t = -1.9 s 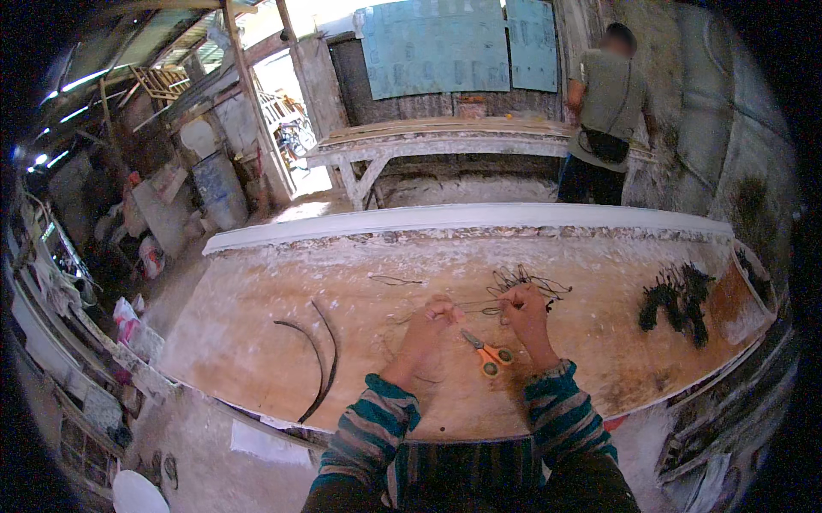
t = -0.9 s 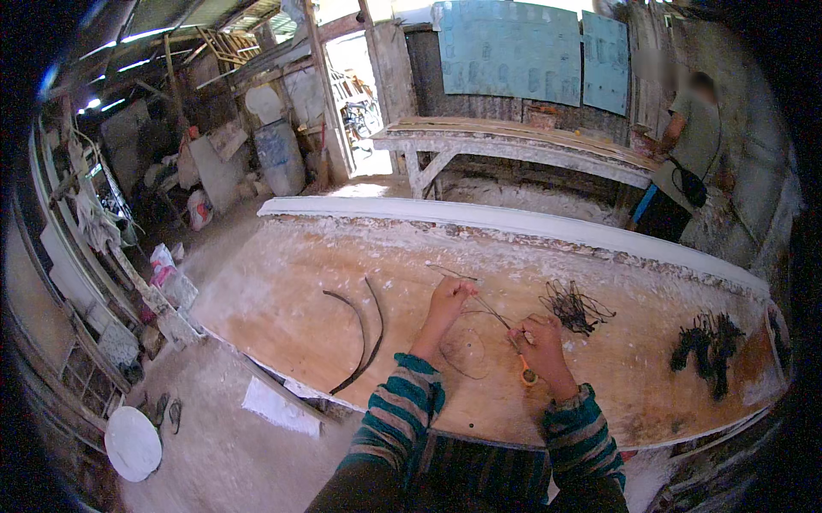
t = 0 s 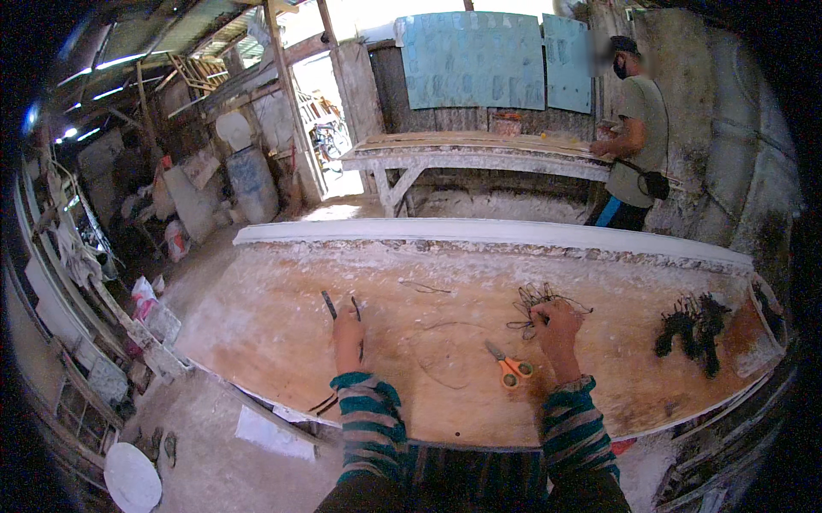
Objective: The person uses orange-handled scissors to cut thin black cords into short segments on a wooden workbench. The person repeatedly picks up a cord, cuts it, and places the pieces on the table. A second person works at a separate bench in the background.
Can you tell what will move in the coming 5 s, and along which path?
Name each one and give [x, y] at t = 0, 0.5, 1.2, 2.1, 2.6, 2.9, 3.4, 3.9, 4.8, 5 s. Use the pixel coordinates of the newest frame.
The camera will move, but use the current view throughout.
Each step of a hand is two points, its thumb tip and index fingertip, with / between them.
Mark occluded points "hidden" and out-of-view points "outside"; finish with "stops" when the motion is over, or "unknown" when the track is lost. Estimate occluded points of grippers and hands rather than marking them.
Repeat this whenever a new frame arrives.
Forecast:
wide black plastic strip: [361, 344] [464, 309] [484, 326] [493, 326] [494, 326] [494, 327] [494, 325] [491, 325] [483, 323] [483, 325]
curved black plastic strip: [334, 318] [340, 356] stops
left hand: [360, 320]/[354, 306] [454, 303]/[451, 297] [471, 313]/[466, 313] [482, 323]/[485, 327] [479, 322]/[481, 326] [482, 323]/[479, 329] [490, 335]/[486, 337] [484, 328]/[480, 323] [482, 334]/[487, 324] [480, 334]/[485, 325]
right hand: [536, 315]/[537, 310] [486, 336]/[482, 332] [487, 343]/[489, 337] [491, 339]/[492, 330] [495, 332]/[493, 333] [494, 332]/[494, 335] [499, 329]/[499, 334] [492, 336]/[493, 335] stops

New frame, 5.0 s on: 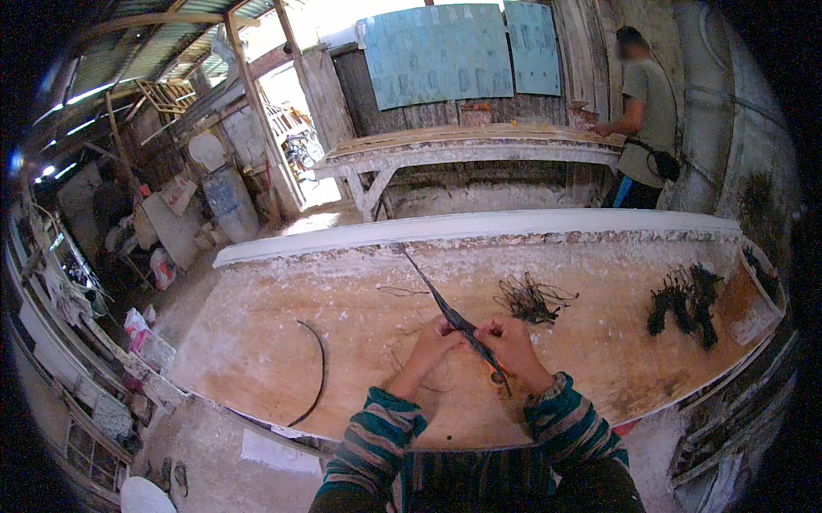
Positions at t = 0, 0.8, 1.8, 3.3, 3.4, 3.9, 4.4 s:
wide black plastic strip: [461, 326] [466, 325] [473, 309] [459, 305] [462, 302] [459, 300] [453, 299]
left hand: [463, 334]/[467, 324] [460, 328]/[461, 317] [467, 331]/[468, 316] [456, 321]/[451, 305] [466, 327]/[459, 307] [463, 325]/[455, 305] [457, 322]/[449, 304]
right hand: [479, 334]/[481, 334] [481, 330]/[483, 329] [486, 323]/[493, 325] [482, 327]/[483, 320] stops

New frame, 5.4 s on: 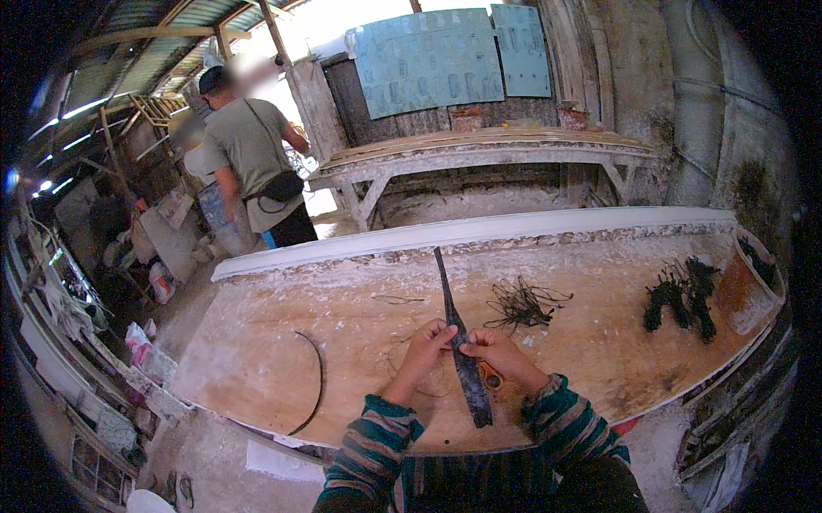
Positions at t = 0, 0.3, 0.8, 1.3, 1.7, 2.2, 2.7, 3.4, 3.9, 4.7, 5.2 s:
wide black plastic strip: [461, 344] [460, 338] [471, 348] [466, 363] [477, 362] [476, 366] [480, 366] [492, 370] [459, 357] [467, 347] [466, 333]
left hand: [451, 326]/[452, 335] [451, 327]/[451, 334] [464, 340]/[461, 346] [460, 330]/[458, 337] [451, 325]/[451, 335] [461, 333]/[463, 343] [468, 339]/[469, 352] [482, 360]/[481, 361] [452, 324]/[451, 336] [458, 334]/[457, 345] [462, 330]/[459, 344]
right hand: [461, 347]/[466, 353] [466, 341]/[468, 346] [477, 328]/[478, 335] [466, 345]/[470, 350] [472, 338]/[470, 343] [476, 328]/[477, 334] [479, 323]/[479, 332] [483, 319]/[484, 329] [469, 333]/[473, 341] stops

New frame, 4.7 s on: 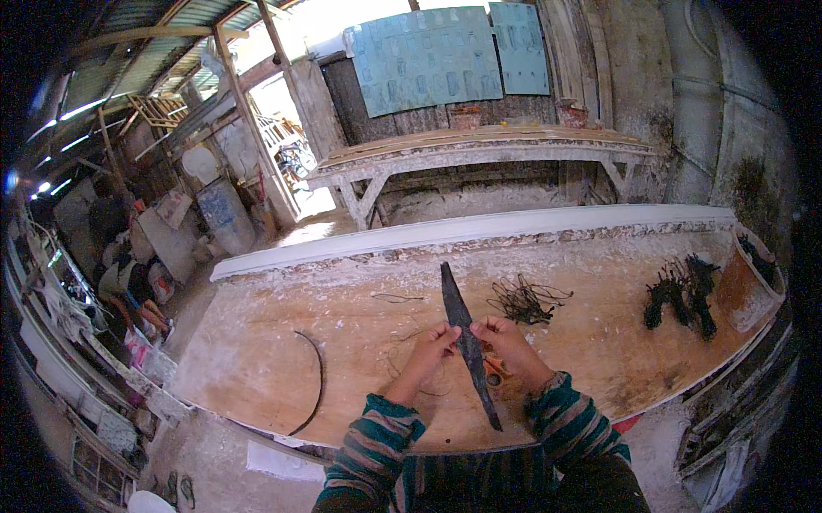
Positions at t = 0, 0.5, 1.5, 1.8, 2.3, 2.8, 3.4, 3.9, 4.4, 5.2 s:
wide black plastic strip: [467, 342] [467, 328] [464, 341] [462, 336] [465, 333] [464, 333] [463, 340] [438, 322] [303, 320] [458, 325]
narrow black plastic strip: hidden hidden hidden hidden hidden hidden hidden hidden [449, 327] [392, 375]
left hand: [458, 329]/[457, 340] [462, 325]/[459, 339] [464, 327]/[463, 331] [462, 328]/[459, 335] [470, 332]/[468, 334] [468, 334]/[467, 334] [465, 331]/[472, 330] [415, 315]/[424, 311] [289, 318]/[293, 308] [465, 331]/[464, 327]
right hand: [474, 327]/[471, 334] [470, 329]/[470, 336] [469, 337]/[471, 341] [473, 330]/[471, 335] [476, 331]/[478, 334] [474, 334]/[479, 340] [474, 331]/[477, 337] [478, 336]/[484, 335] [488, 336]/[497, 332] [472, 327]/[468, 332]

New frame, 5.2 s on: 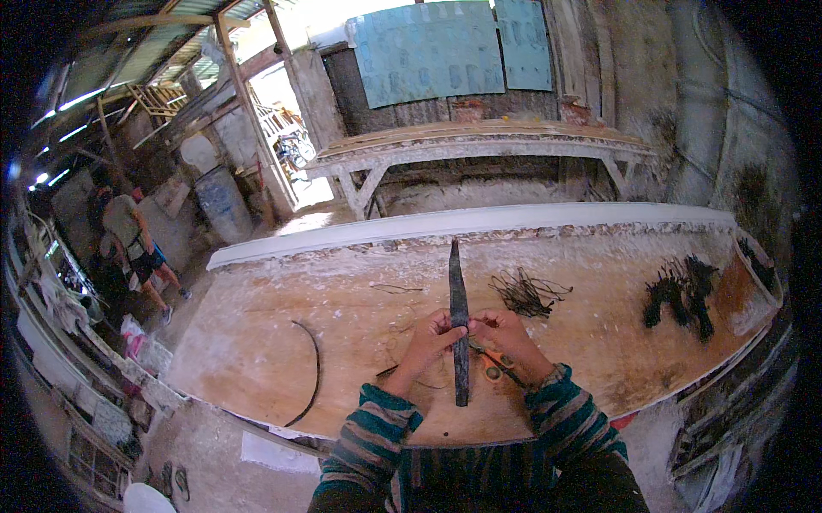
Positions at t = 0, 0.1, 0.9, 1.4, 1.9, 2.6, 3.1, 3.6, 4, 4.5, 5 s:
wide black plastic strip: [459, 321] [461, 318] [467, 319] [470, 324] [466, 333] [310, 304] [463, 310] [472, 321] [470, 317] [474, 319] [408, 287]
narrow black plastic strip: hidden hidden hidden hidden hidden [475, 311] [492, 341] stops
left hand: [465, 327]/[465, 323] [467, 329]/[466, 325] [467, 331]/[466, 330] [469, 334]/[474, 327] [462, 326]/[469, 325] [293, 303]/[298, 291] [464, 315]/[463, 312] [471, 324]/[470, 321] [471, 325]/[469, 326] [473, 327]/[475, 325] [358, 295]/[369, 287]
right hand: [473, 323]/[469, 328] [474, 325]/[469, 329] [473, 332]/[482, 332] [474, 332]/[485, 332] [473, 330]/[478, 331] [491, 341]/[498, 336] [483, 313]/[483, 318] [480, 323]/[479, 328] [477, 326]/[480, 327] [478, 327]/[485, 328] [517, 297]/[518, 302]

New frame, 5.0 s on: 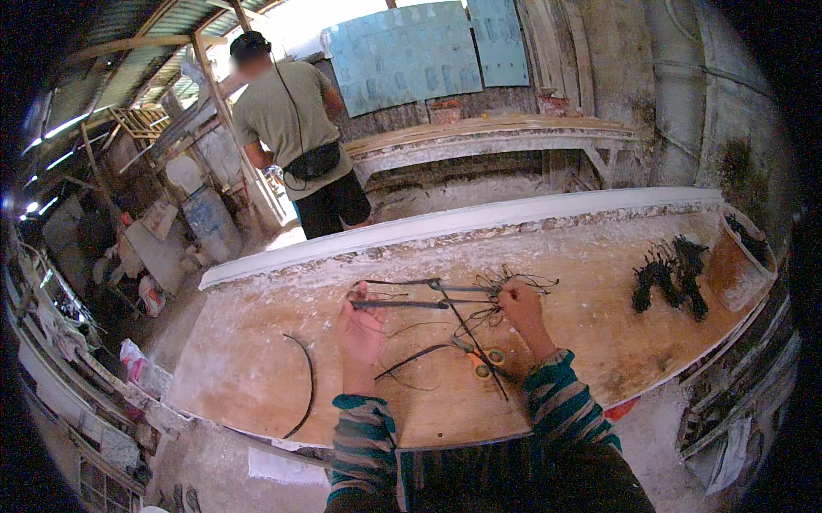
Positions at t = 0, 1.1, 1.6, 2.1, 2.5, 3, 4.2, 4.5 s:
wide black plastic strip: [392, 292] [476, 297] [451, 320] [446, 307] [439, 297] [464, 280] [449, 317] [449, 316]
narrow black plastic strip: [398, 304] [435, 354] stops
left hand: [344, 304]/[354, 295] [421, 315]/[403, 288] [439, 327]/[440, 307] [395, 304]/[397, 293] [379, 300]/[380, 291] [404, 315]/[404, 309] [448, 323]/[448, 321] [450, 325]/[450, 325]
right hand: [502, 294]/[504, 299] [485, 304]/[488, 301] [465, 326]/[465, 325] [480, 319]/[477, 321] [495, 299]/[489, 306] [535, 268]/[526, 254] [460, 330]/[459, 328] [461, 328]/[459, 328]

